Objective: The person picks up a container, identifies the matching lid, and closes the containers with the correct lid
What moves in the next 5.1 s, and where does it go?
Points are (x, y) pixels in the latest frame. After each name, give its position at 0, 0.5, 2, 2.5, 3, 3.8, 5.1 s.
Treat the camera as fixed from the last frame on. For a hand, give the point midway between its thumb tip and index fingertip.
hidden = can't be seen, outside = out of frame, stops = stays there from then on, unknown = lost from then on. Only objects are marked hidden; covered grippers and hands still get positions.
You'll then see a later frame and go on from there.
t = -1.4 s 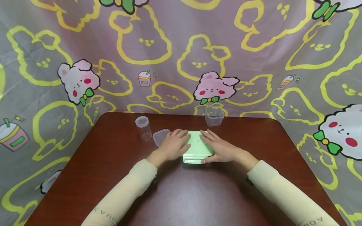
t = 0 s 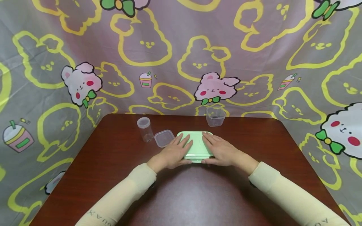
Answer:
right hand: (202, 150) (202, 150) (202, 149) (202, 149) (204, 149) (210, 147) (214, 144)

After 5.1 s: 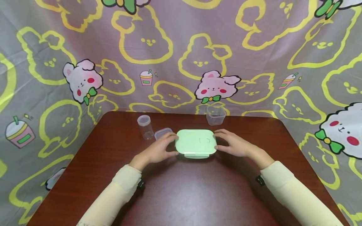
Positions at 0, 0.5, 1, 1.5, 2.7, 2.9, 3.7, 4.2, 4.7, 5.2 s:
left hand: (178, 146) (173, 140) (168, 138) (168, 138) (171, 140) (171, 139) (169, 136) stops
right hand: (214, 142) (214, 136) (217, 128) (218, 125) (220, 122) (220, 122) (221, 115) stops

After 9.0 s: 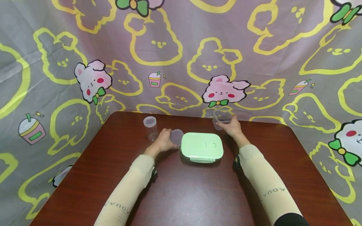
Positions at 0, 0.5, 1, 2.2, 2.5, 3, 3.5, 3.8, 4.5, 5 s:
left hand: (175, 140) (175, 140) (169, 135) stops

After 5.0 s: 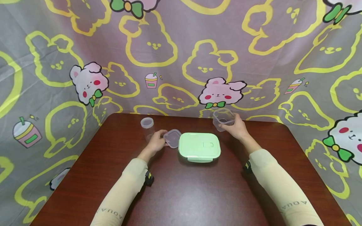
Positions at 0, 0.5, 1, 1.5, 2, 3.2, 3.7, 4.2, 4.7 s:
clear square plastic container: (223, 120) (225, 120) (225, 121) (227, 123) (229, 126) (232, 132) (234, 135) (235, 139) (236, 142)
right hand: (226, 119) (227, 120) (228, 121) (230, 123) (232, 126) (235, 132) (238, 136) (238, 139) (239, 142)

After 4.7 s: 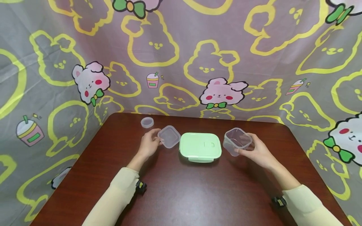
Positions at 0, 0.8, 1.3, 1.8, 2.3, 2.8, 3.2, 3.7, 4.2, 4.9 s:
clear square plastic lid: (169, 136) (170, 133) (171, 132) (173, 131) (173, 131) (173, 131) stops
clear square plastic container: (237, 142) (236, 145) (236, 147) (236, 151) (234, 157) (230, 162) (229, 164) (227, 167) (221, 171) (215, 175)
left hand: (160, 134) (161, 131) (162, 130) (163, 129) (163, 129) (164, 128) (164, 129) stops
right hand: (240, 143) (239, 147) (239, 149) (239, 152) (237, 157) (233, 163) (232, 164) (230, 167) (225, 171) (219, 174)

